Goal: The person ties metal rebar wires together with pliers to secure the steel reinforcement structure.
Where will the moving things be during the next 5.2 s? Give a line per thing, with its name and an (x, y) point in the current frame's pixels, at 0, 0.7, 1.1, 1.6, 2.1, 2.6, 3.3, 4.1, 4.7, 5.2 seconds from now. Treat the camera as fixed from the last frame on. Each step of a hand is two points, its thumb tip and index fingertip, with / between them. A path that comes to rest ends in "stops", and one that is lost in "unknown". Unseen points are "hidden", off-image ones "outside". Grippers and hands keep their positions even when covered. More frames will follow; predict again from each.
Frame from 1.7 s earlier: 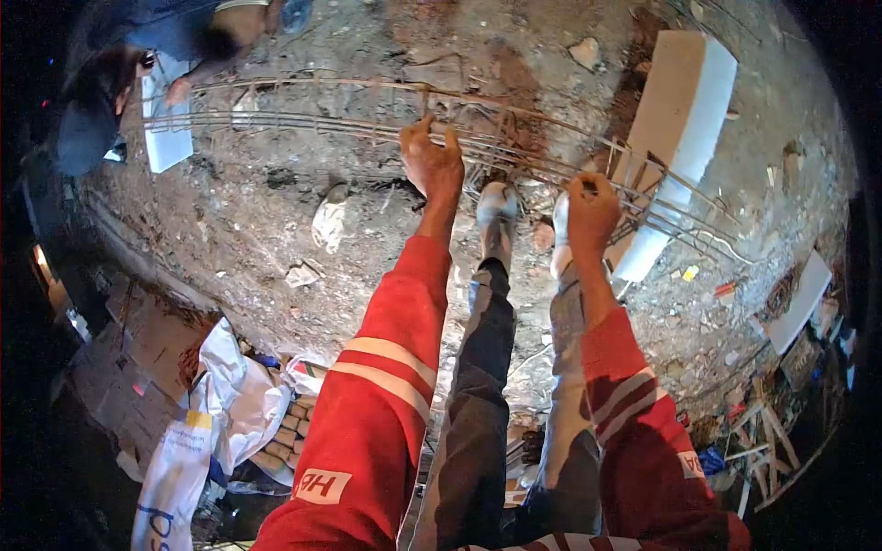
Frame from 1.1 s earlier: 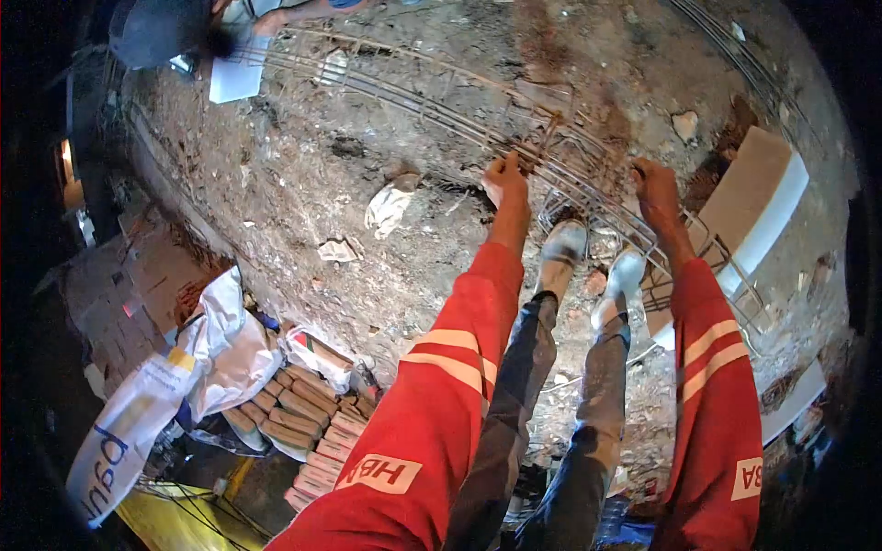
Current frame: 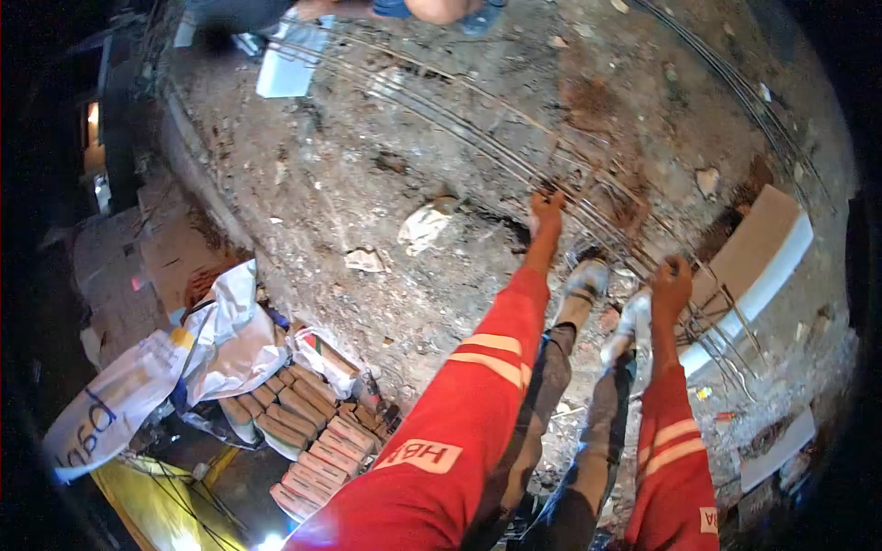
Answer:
long steel rebar cage: (475, 121) (475, 121) (475, 121) (475, 121) (475, 121) (598, 214) (610, 223) (586, 205) (577, 195) (577, 195)
rectangular rebar stirrup: hidden hidden hidden hidden (671, 279) (690, 295) (700, 307) (680, 291) (705, 304) (714, 315)
rectangular rebar stirrup: hidden hidden (747, 361) (743, 366) (739, 344) (746, 350) (746, 350) (738, 351) stops
left hand: (559, 191)/(548, 193) (580, 264)/(571, 246) (691, 326)/(685, 314) (715, 314)/(707, 302) (649, 305)/(657, 306) (672, 266)/(693, 259) (685, 275)/(708, 264) (656, 268)/(673, 260) (701, 310)/(709, 295) (708, 323)/(719, 307)
right hand: (664, 263)/(667, 260) (652, 391)/(651, 387) (709, 397)/(706, 396) (736, 361)/(740, 358) (725, 351)/(727, 351) (725, 351)/(729, 351) stops

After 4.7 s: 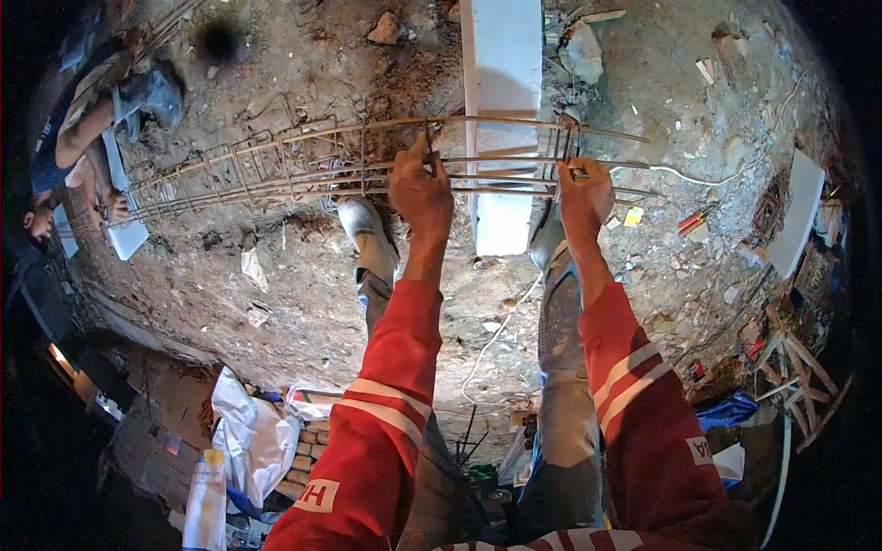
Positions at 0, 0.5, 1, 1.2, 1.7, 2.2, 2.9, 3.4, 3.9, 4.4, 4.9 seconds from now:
rectangular rebar stirrup: (429, 147) (460, 146) (465, 143) (466, 150) stops
rectangular rebar stirrup: (573, 152) (571, 153) (568, 152) (573, 155) (575, 155) (583, 152) (580, 156) (575, 157) (584, 161) (665, 198) (460, 326)
left hand: (434, 156)/(423, 135) (463, 160)/(455, 132) (466, 158)/(458, 132) (457, 158)/(441, 137) (366, 191)/(353, 181) (365, 190)/(356, 180) (368, 190)/(359, 180) (436, 173)/(426, 157) (463, 164)/(454, 150) (444, 269)/(439, 254) (394, 321)/(389, 309)
right hand: (560, 165)/(571, 166) (561, 166)/(572, 165) (562, 166)/(572, 164) (562, 167)/(572, 166) (563, 167)/(573, 166) (572, 166)/(581, 167) (575, 171)/(580, 171) (557, 167)/(565, 168) (573, 169)/(579, 170) (682, 185)/(692, 188) (486, 330)/(489, 320)

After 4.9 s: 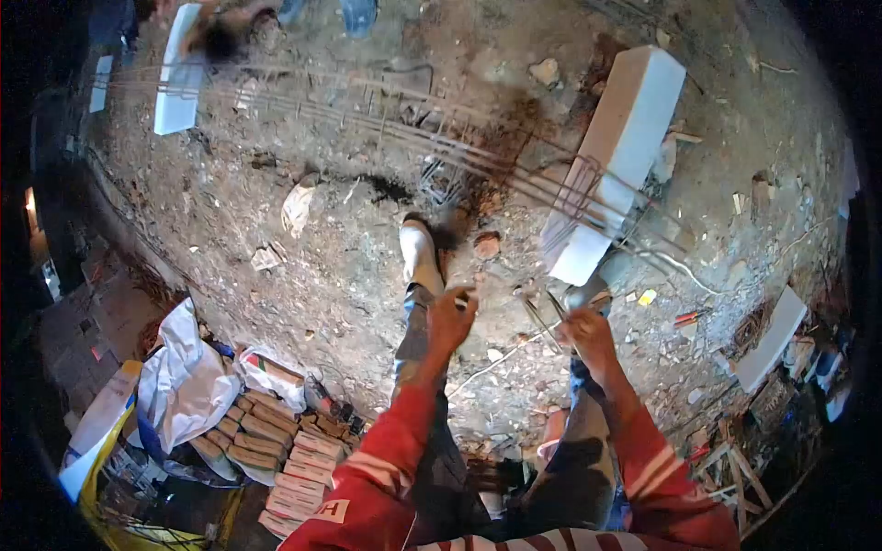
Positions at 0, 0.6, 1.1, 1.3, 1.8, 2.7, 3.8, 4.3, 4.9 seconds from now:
bundle of rectangular rebar stirrups: (444, 179) (475, 181) (442, 163) (447, 175) (403, 211) (377, 213) (429, 203) (432, 204) (531, 350)
left hand: (474, 301)/(471, 289) (392, 144)/(387, 124) (439, 174)/(423, 159) (442, 182)/(431, 179) (412, 227)/(416, 221) (408, 229)/(404, 239) (456, 244)/(452, 231) (450, 250)/(448, 229) (520, 357)/(502, 340)
right hand: (564, 327)/(565, 321) (489, 195)/(487, 190) (446, 171)/(462, 171) (452, 190)/(452, 195) (414, 250)/(419, 228) (440, 145)/(447, 142) (455, 175)/(462, 167) (470, 239)/(475, 233) (558, 370)/(552, 366)

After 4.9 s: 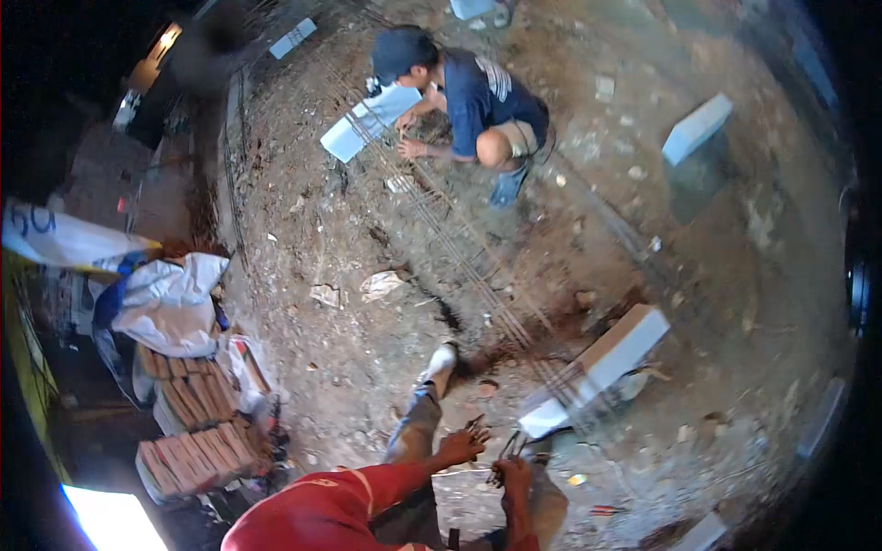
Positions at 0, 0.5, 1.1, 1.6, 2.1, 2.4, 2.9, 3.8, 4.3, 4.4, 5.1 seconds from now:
bundle of rectangular rebar stirrups: (496, 441) (594, 494) (589, 463) (548, 465) (541, 536) outside outside outside outside outside (673, 546)
left hand: (483, 448)/(476, 437) (597, 529)/(583, 514) (614, 524)/(591, 510) (583, 535)/(559, 511) (480, 499)/(483, 478) (406, 432)/(406, 428) (479, 407)/(477, 402) (603, 544)/(603, 535) outside outside outside
right hand: (505, 461)/(502, 459) (584, 537)/(586, 526) (604, 525)/(601, 513) (555, 520)/(548, 508) outside outside outside outside outside outside outside

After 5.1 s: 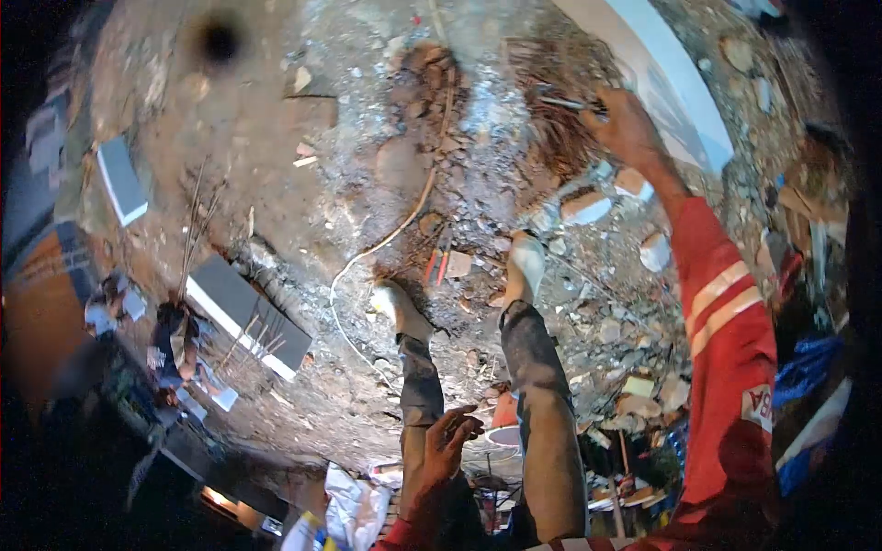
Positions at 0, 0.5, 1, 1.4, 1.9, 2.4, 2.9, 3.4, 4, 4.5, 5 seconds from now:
left hand: (467, 420)/(472, 411) (441, 436)/(446, 427) (318, 458)/(329, 449) unknown
right hand: (588, 110)/(593, 83) (594, 132)/(594, 99) (601, 399)/(616, 377) (459, 464)/(478, 427) (360, 457)/(368, 434) (363, 417)/(368, 405) (278, 472)/(278, 463) (327, 480)/(332, 474) (239, 487)/(239, 484) (285, 475)/(289, 476) (284, 488)/(287, 487)

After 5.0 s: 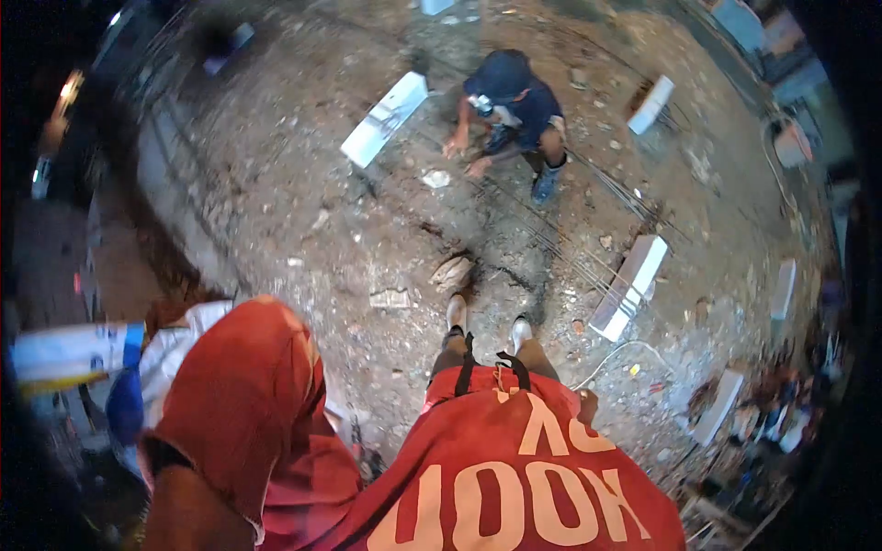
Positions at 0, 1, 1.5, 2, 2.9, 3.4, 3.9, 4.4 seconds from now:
right hand: (574, 392)/(575, 394) (523, 390)/(531, 389) (499, 424)/(502, 426) (613, 458)/(610, 458) (727, 355)/(727, 356) (704, 211)/(707, 209) (697, 216)/(699, 216) (696, 227)/(696, 227)

